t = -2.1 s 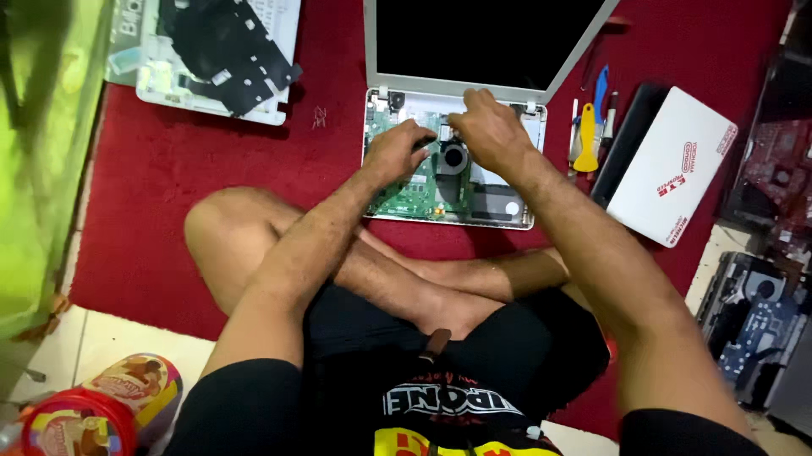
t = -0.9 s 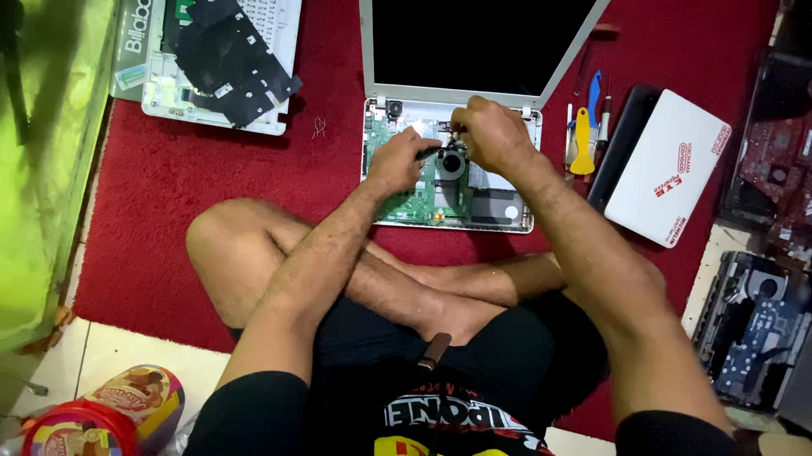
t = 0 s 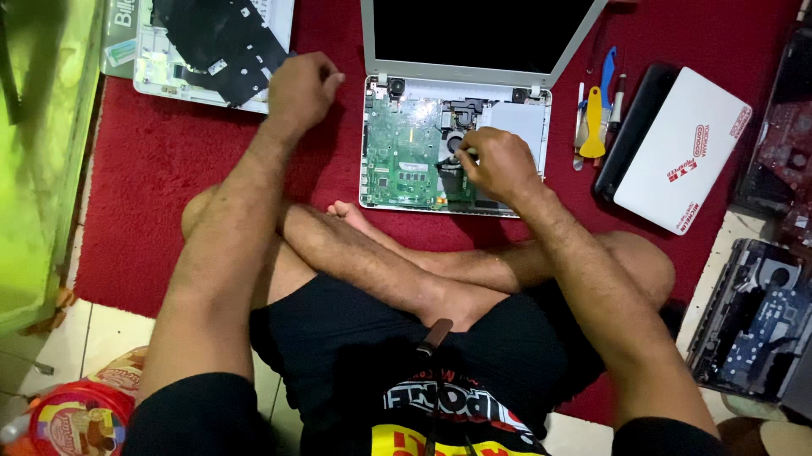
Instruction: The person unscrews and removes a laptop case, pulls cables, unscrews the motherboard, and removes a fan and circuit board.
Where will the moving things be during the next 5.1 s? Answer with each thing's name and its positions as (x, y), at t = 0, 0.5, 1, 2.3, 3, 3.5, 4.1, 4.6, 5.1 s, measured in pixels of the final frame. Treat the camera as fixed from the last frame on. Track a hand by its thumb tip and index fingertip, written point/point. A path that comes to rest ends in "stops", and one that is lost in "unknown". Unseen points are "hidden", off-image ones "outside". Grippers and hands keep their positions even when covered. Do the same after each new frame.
black and silver screwdriver: (467, 151) hidden hidden (447, 153) (480, 156) (457, 160) (444, 151) (448, 159) (462, 204)
left hand: (344, 77)/(335, 78) (326, 89)/(325, 88) (333, 90)/(335, 97) (434, 168)/(435, 166) (438, 168)/(432, 163) (428, 169)/(432, 165) (432, 170)/(435, 165) (435, 169)/(435, 166) (382, 84)/(374, 86)
right hand: (456, 155)/(460, 149) (450, 165)/(450, 163) (443, 149)/(455, 156) (454, 158)/(450, 154) (469, 158)/(469, 152) (461, 160)/(460, 155) (450, 162)/(440, 155) (455, 161)/(454, 161) (454, 204)/(458, 199)

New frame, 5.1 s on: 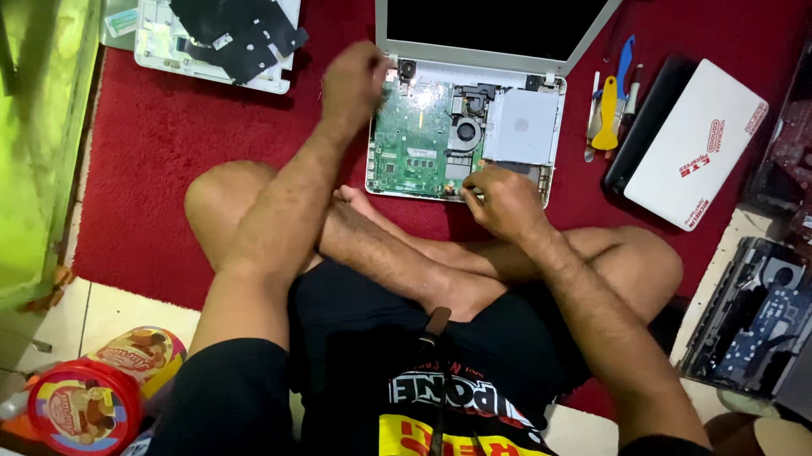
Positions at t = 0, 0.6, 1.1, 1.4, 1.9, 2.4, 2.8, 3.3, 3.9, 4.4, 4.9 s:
black and silver screwdriver: (472, 191) (450, 191) (452, 185) (450, 187) (447, 191) (446, 189) (515, 132) (504, 112) hidden hidden hidden
left hand: (393, 64)/(385, 65) (339, 64)/(341, 57) (357, 58)/(364, 45) (433, 177)/(441, 172) (434, 197)/(437, 194) (435, 196)/(438, 193) (441, 173)/(438, 172) (336, 52)/(336, 52) (340, 68)/(340, 59) (328, 45)/(338, 33) (405, 75)/(412, 69)
right hand: (463, 191)/(468, 186) (454, 197)/(454, 200) (473, 206)/(447, 192) (455, 204)/(446, 182) (453, 196)/(456, 184) (454, 193)/(450, 185) (498, 134)/(502, 129) (498, 109)/(504, 108) (511, 111)/(509, 116) (467, 112)/(479, 82) (489, 91)/(493, 93)

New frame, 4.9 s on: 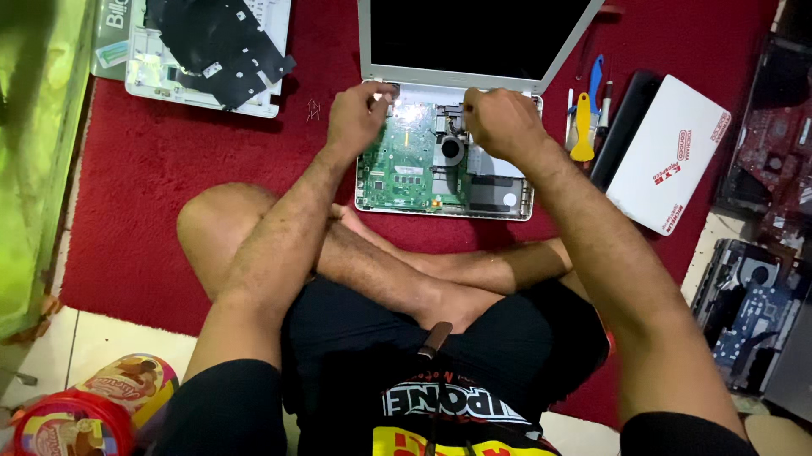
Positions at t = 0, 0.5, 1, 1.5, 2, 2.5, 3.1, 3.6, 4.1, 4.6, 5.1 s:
black and silver screwdriver: hidden (472, 119) (474, 121) (476, 121) (464, 120) (467, 118) (472, 117) (505, 95) (507, 106) (560, 116) (545, 141)
silver optical drive: (495, 161) (495, 161) (495, 161) (495, 161) (495, 161) (495, 161) (495, 161) (495, 161) (495, 161) (495, 161) (518, 134)
left hand: (388, 97)/(395, 91) (414, 125)/(420, 118) (415, 135)/(421, 132) (413, 137)/(420, 132) (414, 138)/(420, 132) (414, 138)/(421, 132) (421, 134)/(429, 128) (422, 121)/(424, 119) (439, 124)/(439, 118) (346, 67)/(340, 76) (378, 101)/(379, 89)
right hand: (469, 110)/(472, 112) (474, 117)/(475, 117) (473, 122)/(475, 120) (474, 122)/(475, 120) (468, 123)/(473, 112) (475, 123)/(473, 118) (472, 122)/(473, 117) (491, 98)/(502, 83) (496, 102)/(503, 97) (548, 110)/(547, 123) (512, 153)/(536, 150)

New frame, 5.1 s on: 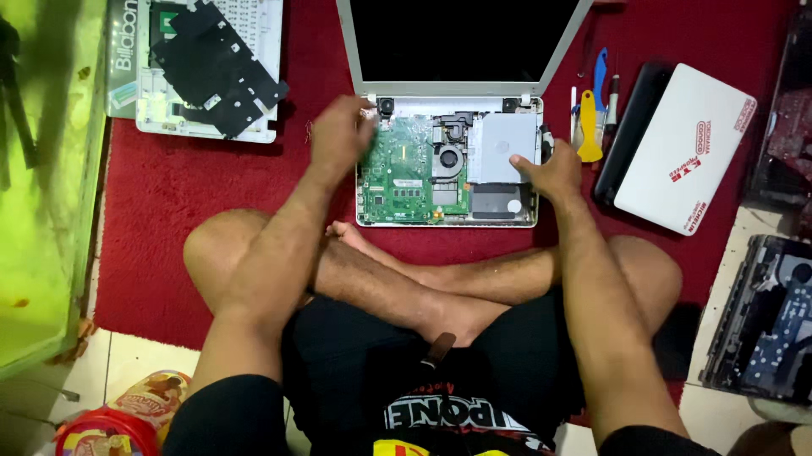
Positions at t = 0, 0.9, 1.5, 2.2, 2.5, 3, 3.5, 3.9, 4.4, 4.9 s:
black and silver screwdriver: (548, 144) (565, 155) (562, 153) hidden hidden hidden (441, 132) (461, 115) (423, 88) (409, 83)
laptop cooling fan: (448, 158) (448, 158) (448, 158) (449, 161) (450, 160) (463, 152) (312, 79) (317, 77) (313, 82) (313, 82)
left hand: (372, 120)/(372, 107) (464, 235)/(483, 178) (466, 237)/(479, 178) (416, 152)/(414, 126) (417, 154)/(419, 134) (436, 148)/(436, 133) (307, 94)/(296, 85) (322, 86)/(311, 92) (356, 94)/(359, 82) (379, 114)/(392, 97)
right hand: (514, 160)/(540, 155) (534, 153)/(549, 151) (531, 156)/(548, 153) (440, 183)/(462, 151) (445, 182)/(463, 147) (462, 173)/(478, 139) (436, 149)/(441, 120) (453, 135)/(465, 119) (405, 95)/(407, 83) (393, 95)/(402, 76)

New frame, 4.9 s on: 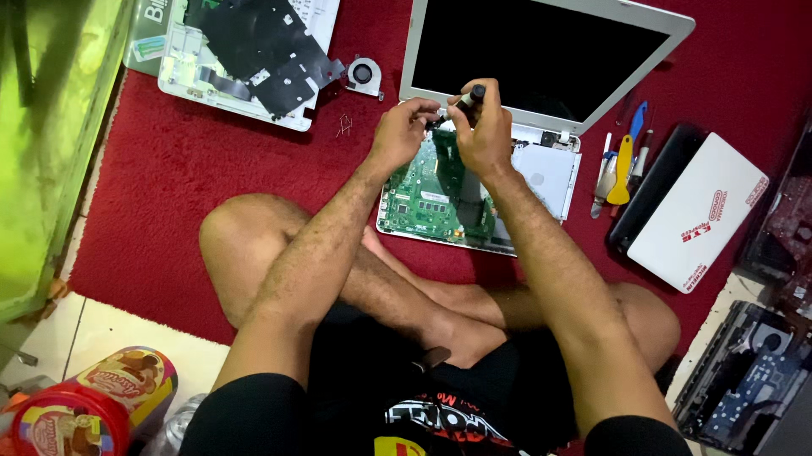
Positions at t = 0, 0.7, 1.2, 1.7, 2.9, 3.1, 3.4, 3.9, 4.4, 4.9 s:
black and silver screwdriver: (469, 99) (451, 106) (429, 115) hidden (441, 110) (441, 112) (453, 102) (450, 108) (435, 130) (429, 127)
left hand: (422, 119)/(439, 105) (419, 119)/(436, 105) (411, 118)/(424, 109) (413, 123)/(428, 117) (426, 134)/(430, 124) (430, 135)/(434, 125) (428, 126)/(433, 116) (369, 103)/(369, 102) (368, 114)/(366, 104) (392, 105)/(397, 102)
right hand: (449, 108)/(464, 91) (437, 120)/(454, 97) (425, 119)/(444, 102) (442, 105)/(448, 103) (448, 109)/(435, 109) (443, 114)/(443, 108) (452, 106)/(451, 100) (427, 119)/(438, 120) (431, 140)/(432, 129) (427, 137)/(432, 126)

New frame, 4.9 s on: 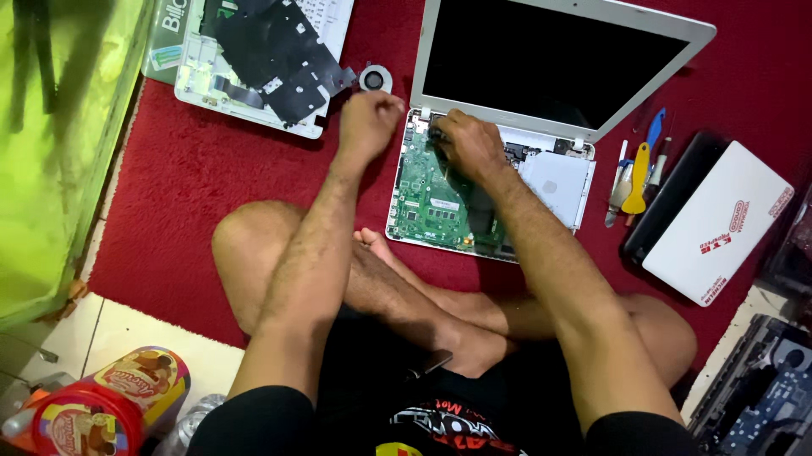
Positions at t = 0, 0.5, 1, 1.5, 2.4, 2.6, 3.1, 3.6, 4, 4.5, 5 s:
black and silver screwdriver: (438, 134) (439, 129) (467, 102) (448, 123) hidden hidden hidden hidden hidden (408, 139) (408, 131)
left hand: (400, 113)/(405, 110) (423, 139)/(427, 130) (402, 121)/(406, 116) (401, 141)/(402, 136) (404, 142)/(404, 138) (405, 142)/(405, 138) (398, 150)/(407, 143) (394, 148)/(411, 133) (403, 152)/(417, 138) (406, 149)/(409, 145) (405, 148)/(414, 137)
right hand: (436, 144)/(441, 133) (436, 141)/(437, 127) (444, 106)/(441, 106) (427, 121)/(429, 126) (418, 135)/(426, 128) (426, 134)/(432, 136) (408, 132)/(408, 134) (421, 131)/(415, 126) (417, 133)/(423, 131) (422, 150)/(403, 127) (414, 153)/(410, 119)

